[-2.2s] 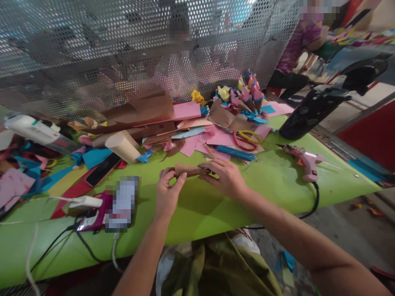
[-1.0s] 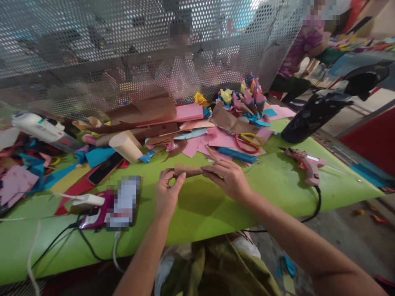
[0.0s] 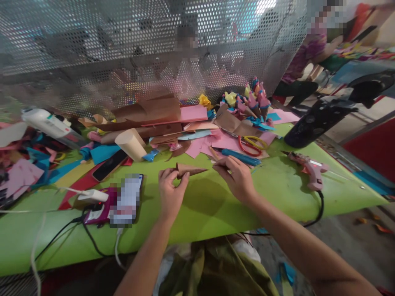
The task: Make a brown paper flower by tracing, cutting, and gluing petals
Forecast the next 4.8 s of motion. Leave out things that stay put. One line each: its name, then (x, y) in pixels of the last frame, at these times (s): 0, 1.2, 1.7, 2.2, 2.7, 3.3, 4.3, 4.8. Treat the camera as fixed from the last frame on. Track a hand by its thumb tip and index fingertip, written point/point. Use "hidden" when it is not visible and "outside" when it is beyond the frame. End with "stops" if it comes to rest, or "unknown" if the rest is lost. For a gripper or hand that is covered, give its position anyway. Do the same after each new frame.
brown paper cone: (188, 170) (199, 169) (194, 170) (193, 169) (194, 168) (192, 162) (193, 166) (196, 167)
pink hot glue gun: (311, 168) (311, 168) (311, 168) (311, 168) (311, 168) (311, 168) (252, 176) (240, 179)
left hand: (186, 173)/(185, 180) (196, 177)/(194, 173) (204, 179)/(201, 168) (203, 177)/(199, 172) (203, 176)/(197, 172) (199, 173)/(191, 174) (193, 174)/(195, 175) (195, 174)/(194, 172)
right hand: (215, 165)/(215, 170) (206, 175)/(201, 168) (203, 182)/(197, 176) (213, 169)/(211, 172) (224, 161)/(224, 173) (322, 172)/(324, 176) (246, 191)/(240, 187) (232, 192)/(230, 191)

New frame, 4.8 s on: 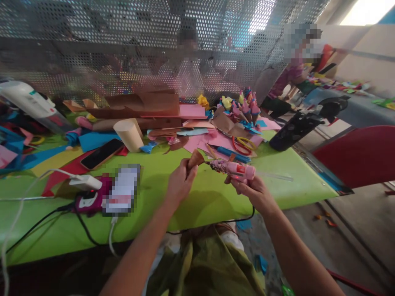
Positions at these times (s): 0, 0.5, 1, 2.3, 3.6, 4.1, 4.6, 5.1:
brown paper cone: (195, 160) (196, 160) (195, 160) (195, 159) (195, 158) (197, 159) (201, 163) (203, 164)
pink hot glue gun: (237, 170) (234, 171) (233, 171) (228, 174) (287, 165) stops
left hand: (195, 166)/(192, 164) (196, 166)/(193, 164) (197, 167)/(193, 164) (196, 165)/(194, 164) (197, 165)/(192, 168) (197, 164)/(201, 168) (199, 167)/(200, 167) (202, 168)/(203, 174)
right hand: (230, 181)/(226, 181) (227, 180)/(225, 184) (226, 180)/(229, 186) (222, 183)/(222, 186) (283, 164)/(284, 173) (286, 158)/(284, 160) (205, 169)/(206, 162) (204, 169)/(208, 167)

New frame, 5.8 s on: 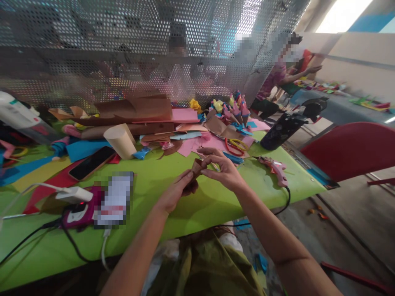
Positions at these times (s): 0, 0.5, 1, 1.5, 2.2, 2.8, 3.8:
left hand: (196, 172)/(198, 178) (195, 172)/(198, 178) (195, 172)/(198, 178) (195, 173)/(199, 178) (195, 173)/(199, 177) (194, 172)/(198, 177) (190, 176)/(188, 168)
right hand: (199, 172)/(202, 171) (199, 172)/(201, 171) (197, 175)/(201, 173) (197, 176)/(198, 174) (196, 178)/(195, 174) (201, 169)/(201, 166) (216, 160)/(213, 164)

